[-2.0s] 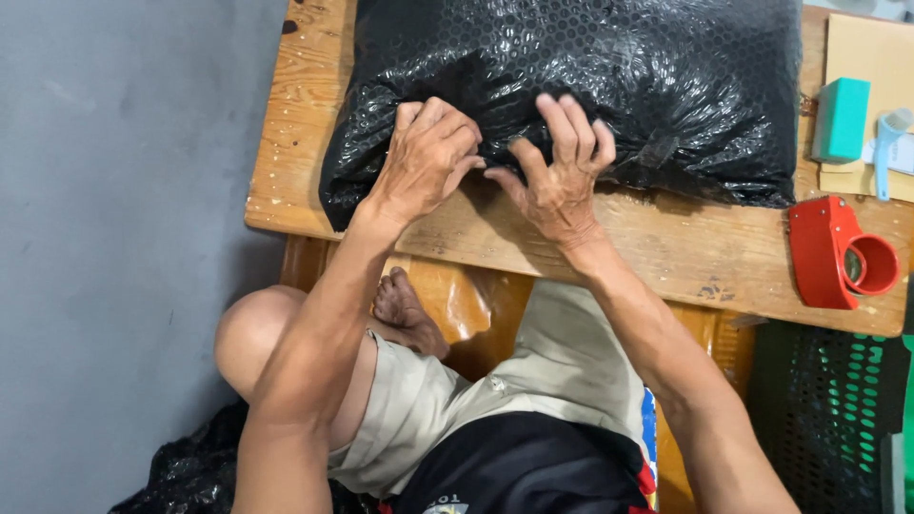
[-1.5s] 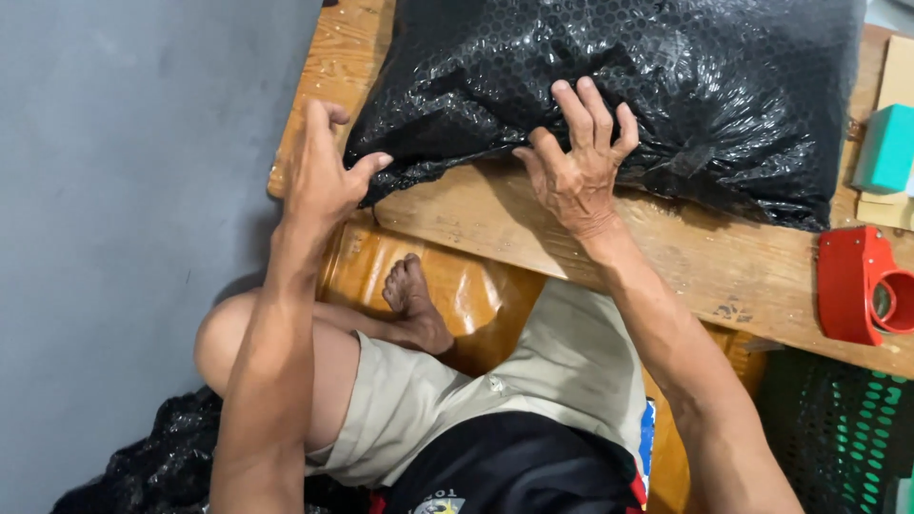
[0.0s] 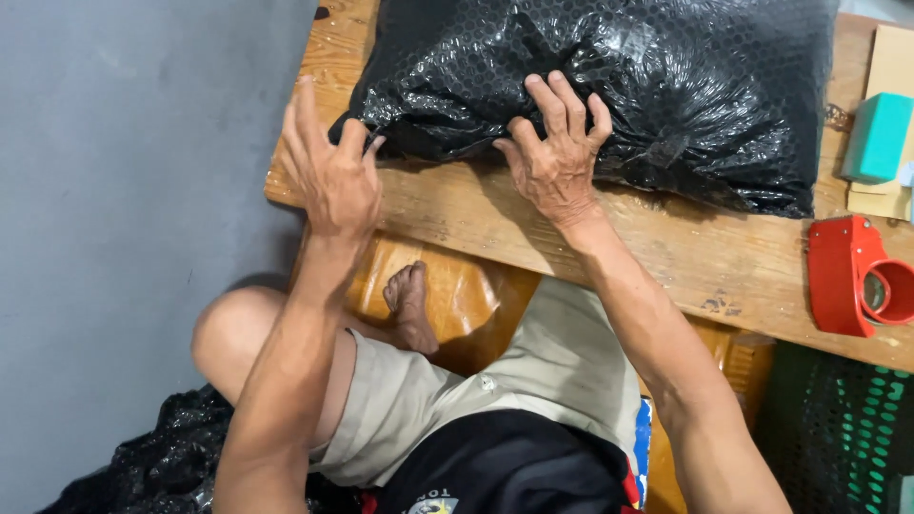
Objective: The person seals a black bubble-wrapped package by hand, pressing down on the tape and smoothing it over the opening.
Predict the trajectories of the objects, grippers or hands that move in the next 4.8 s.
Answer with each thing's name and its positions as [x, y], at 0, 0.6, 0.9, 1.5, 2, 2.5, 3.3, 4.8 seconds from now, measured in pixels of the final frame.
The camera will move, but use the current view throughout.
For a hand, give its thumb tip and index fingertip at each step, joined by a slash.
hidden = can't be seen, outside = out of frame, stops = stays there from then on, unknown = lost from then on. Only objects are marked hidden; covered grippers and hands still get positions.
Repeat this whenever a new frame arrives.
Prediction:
black bubble-wrapped package: [597, 83] [594, 81] [589, 77] [576, 79] [583, 81] [585, 79] stops
left hand: [379, 134]/[356, 143] [465, 154]/[457, 152] [462, 130]/[467, 142] [458, 126]/[488, 133] [466, 141]/[481, 138] [487, 149]/[486, 150] [481, 150]/[474, 154] [484, 135]/[480, 138]
right hand: [495, 132]/[518, 131] [498, 131]/[520, 132] [496, 129]/[520, 128] [568, 139]/[575, 132] [513, 150]/[523, 156] [505, 162]/[516, 154] [502, 152]/[507, 164] [513, 132]/[525, 98]

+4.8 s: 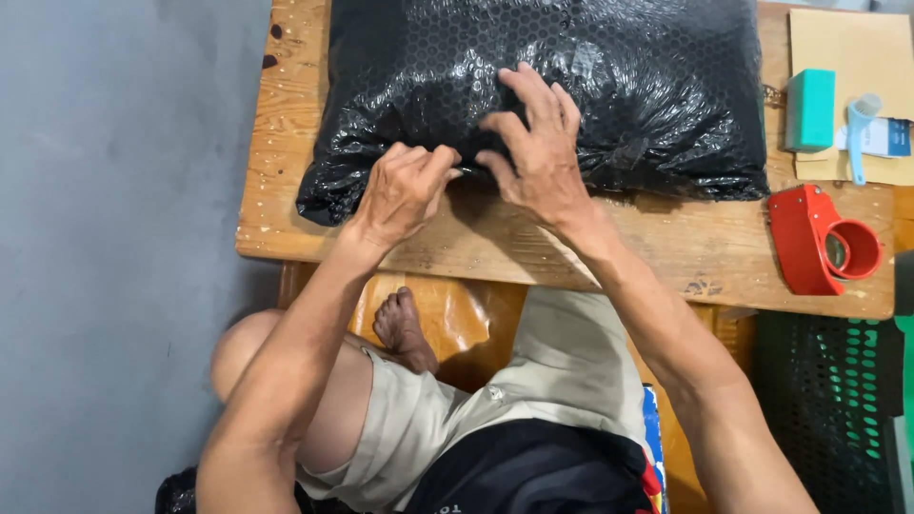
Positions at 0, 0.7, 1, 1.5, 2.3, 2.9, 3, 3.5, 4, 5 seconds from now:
black bubble-wrapped package: [538, 91] [539, 95] [526, 109] [517, 113] [515, 109] [516, 105] [504, 106] [491, 98] [498, 97] [500, 103]
strip of clear tape: hidden hidden hidden hidden [769, 321] [468, 179] [462, 176] hidden hidden hidden
left hand: [453, 163]/[450, 167] [455, 158]/[445, 152] [460, 163]/[450, 149] [456, 154]/[447, 151] [461, 159]/[451, 146] [451, 160]/[441, 145] [450, 161]/[440, 147] [428, 154]/[438, 145] [434, 159]/[436, 142] [448, 144]/[413, 96]
right hand: [481, 155]/[487, 123] [480, 160]/[505, 148] [552, 220]/[569, 206] [739, 338]/[721, 335] [753, 324]/[759, 330] [476, 219]/[504, 218] [469, 202]/[493, 200] [464, 177]/[481, 167] [465, 161]/[480, 154] [450, 138]/[489, 98]

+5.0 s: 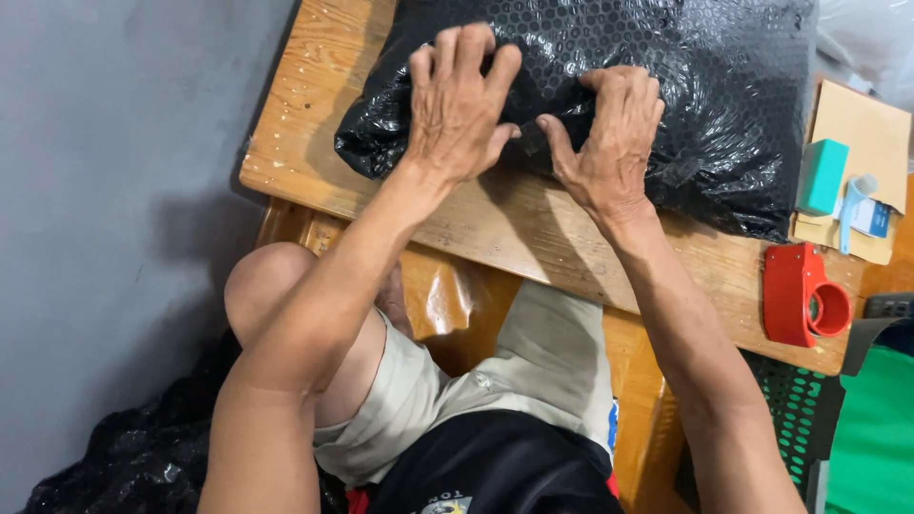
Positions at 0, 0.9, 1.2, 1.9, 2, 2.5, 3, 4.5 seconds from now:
black bubble-wrapped package: [593, 91] [594, 92] [597, 97] [598, 91] [598, 90] [602, 91] [603, 91] [667, 99]
left hand: [512, 120]/[504, 59] [515, 126]/[487, 26] [516, 129]/[489, 31] [518, 127]/[488, 33] [523, 125]/[490, 32] [546, 106]/[490, 36] [524, 122]/[490, 36] [621, 172]/[620, 170]
right hand: [537, 114]/[588, 82] [516, 136]/[584, 82] [540, 154]/[586, 86] [533, 135]/[587, 89] [539, 129]/[587, 88] [543, 126]/[585, 86] [558, 130]/[585, 89] [625, 185]/[633, 172]

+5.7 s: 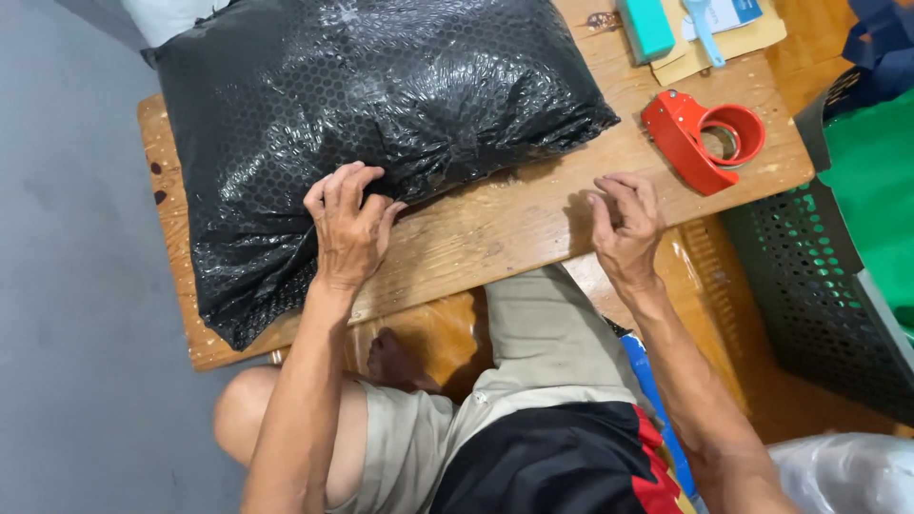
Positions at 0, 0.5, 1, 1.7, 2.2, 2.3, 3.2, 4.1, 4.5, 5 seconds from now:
black bubble-wrapped package: [374, 117] [372, 129] [353, 146] [326, 152] [300, 163] [303, 159] [306, 153] [311, 150] [322, 144] [322, 145]
left hand: [403, 199]/[384, 206] [398, 198]/[379, 205] [293, 231]/[263, 229] [203, 315]/[163, 300] [205, 334]/[193, 320] [231, 346]/[204, 317] [217, 306]/[218, 305] [222, 305]/[185, 303] [222, 299]/[207, 293] [226, 300]/[212, 292]
right hand: [591, 193]/[597, 184] [682, 161]/[702, 137] [537, 244]/[548, 228] [294, 351]/[283, 328] [254, 306]/[238, 293] [255, 301]/[242, 291] [251, 298]/[247, 300] [258, 301]/[250, 300] [251, 303]/[233, 299] [257, 301]/[238, 296]

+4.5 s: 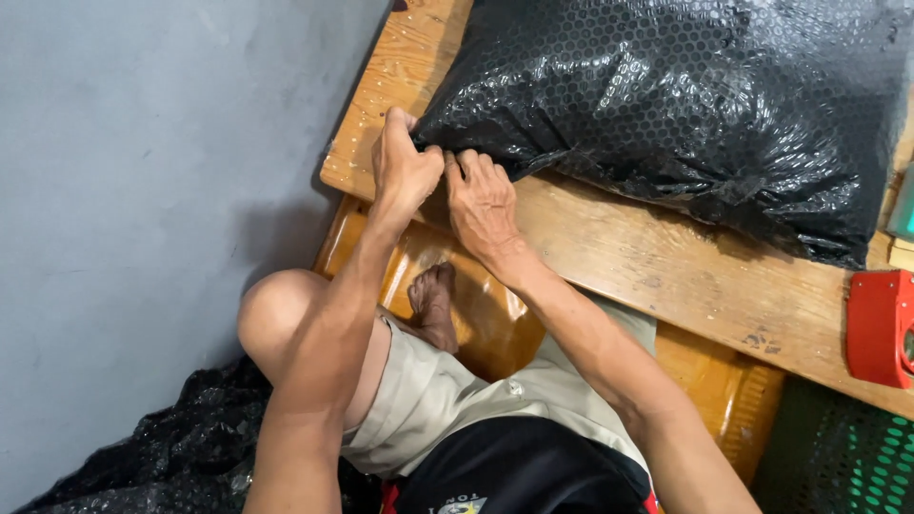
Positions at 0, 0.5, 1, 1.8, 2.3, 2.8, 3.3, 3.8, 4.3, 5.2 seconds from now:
black bubble-wrapped package: [671, 97] [671, 98] [663, 97] [675, 94] [690, 95] [684, 95] [636, 89] [645, 106] [653, 100] [645, 102]
left hand: [430, 147]/[418, 131] [434, 150]/[422, 133] [450, 147]/[406, 121] [469, 156]/[471, 159] [480, 159]/[466, 155] [452, 124]/[446, 123] [393, 118]/[395, 119] [667, 192]/[664, 180] [753, 221]/[753, 217] [742, 219]/[743, 227]
right hand: [461, 173]/[449, 156] [465, 174]/[455, 157] [512, 173]/[497, 166] [496, 169]/[508, 168] [508, 153]/[531, 140] [655, 188]/[690, 167] [716, 199]/[819, 165] [767, 267]/[817, 256] [768, 237]/[784, 242] [736, 242]/[762, 241]

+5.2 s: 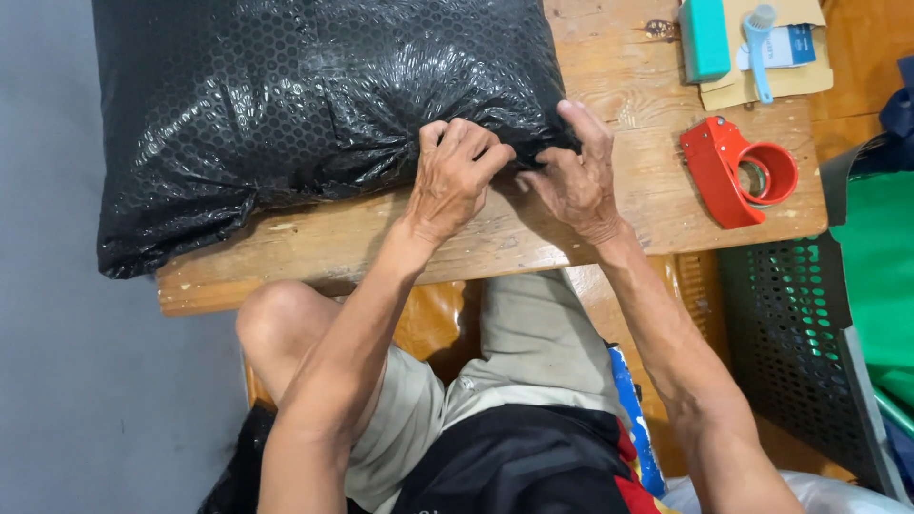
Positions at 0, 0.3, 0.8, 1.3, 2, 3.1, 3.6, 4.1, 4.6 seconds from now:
red tape dispenser: [733, 171] [733, 171] [733, 171] [733, 171] [646, 244] [536, 306] [532, 309] [527, 312] [527, 316]
left hand: [497, 153]/[505, 159] [510, 165]/[505, 156] [500, 154]/[490, 151] [513, 156]/[499, 148] [532, 184]/[520, 143] [523, 243]/[505, 221] [514, 243]/[499, 218] [509, 238]/[496, 214] [508, 237]/[491, 212]
right hand: [516, 173]/[540, 159] [516, 165]/[545, 158] [524, 149]/[555, 144] [655, 135]/[691, 122] [626, 260]/[649, 247] [520, 335]/[537, 312] [520, 342]/[541, 324] [520, 342]/[542, 328] [513, 345]/[534, 329]

